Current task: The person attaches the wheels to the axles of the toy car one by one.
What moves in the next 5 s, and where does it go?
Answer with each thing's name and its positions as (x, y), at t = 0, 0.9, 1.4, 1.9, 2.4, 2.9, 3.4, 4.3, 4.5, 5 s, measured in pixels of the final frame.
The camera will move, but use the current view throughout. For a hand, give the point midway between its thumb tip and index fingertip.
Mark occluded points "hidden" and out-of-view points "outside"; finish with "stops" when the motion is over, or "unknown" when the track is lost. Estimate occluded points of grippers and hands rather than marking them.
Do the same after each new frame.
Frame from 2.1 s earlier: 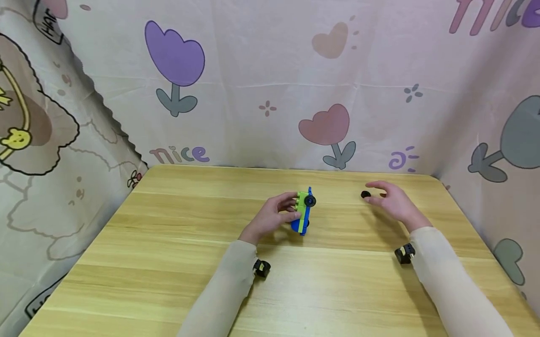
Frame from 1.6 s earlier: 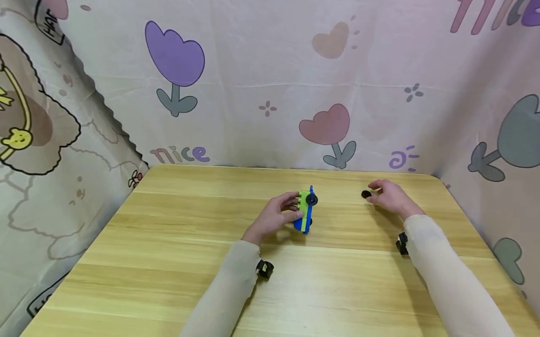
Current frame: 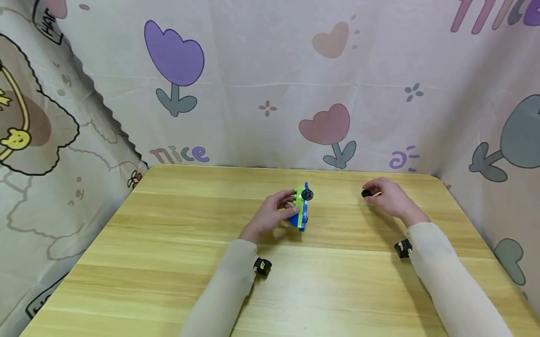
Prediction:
black toy wheel: (366, 194) (358, 197) (356, 201) (353, 204) (345, 208) (336, 211) (330, 213) (321, 215) (320, 216) (315, 218)
right hand: (362, 194) (354, 199) (353, 203) (349, 205) (341, 211) (331, 213) (325, 215) (316, 219) (315, 220) (309, 222)

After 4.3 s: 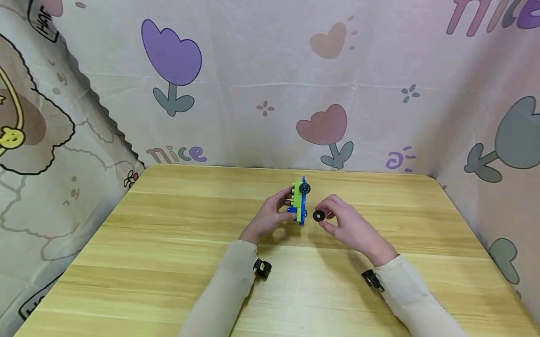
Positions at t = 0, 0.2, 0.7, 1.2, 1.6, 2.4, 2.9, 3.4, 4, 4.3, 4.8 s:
black toy wheel: (318, 215) (317, 216) (312, 218) (308, 218) stops
right hand: (313, 219) (312, 220) (306, 222) (303, 222) (302, 221) (299, 220) (302, 215) stops

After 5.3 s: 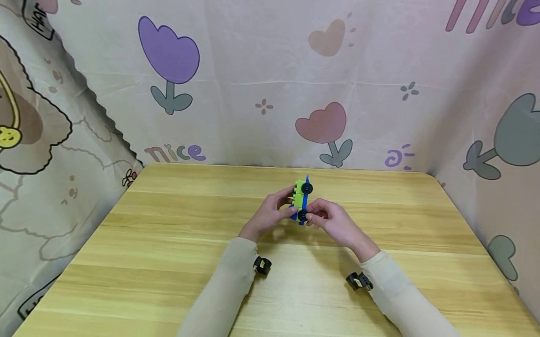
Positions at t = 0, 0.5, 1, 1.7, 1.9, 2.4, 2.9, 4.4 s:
green and blue toy car: (301, 200) (303, 200) (305, 203) (307, 211) (306, 212) (306, 216) (309, 203) (300, 182)
black toy wheel: (302, 215) (304, 215) (302, 219) (301, 227) (299, 228) (296, 229) (295, 214) (289, 189)
left hand: (294, 196) (294, 197) (295, 201) (299, 208) (299, 210) (299, 213) (288, 198) (281, 180)
right hand: (301, 216) (309, 207) (321, 196) (314, 194) (312, 198) (313, 205) (319, 197) (311, 181)

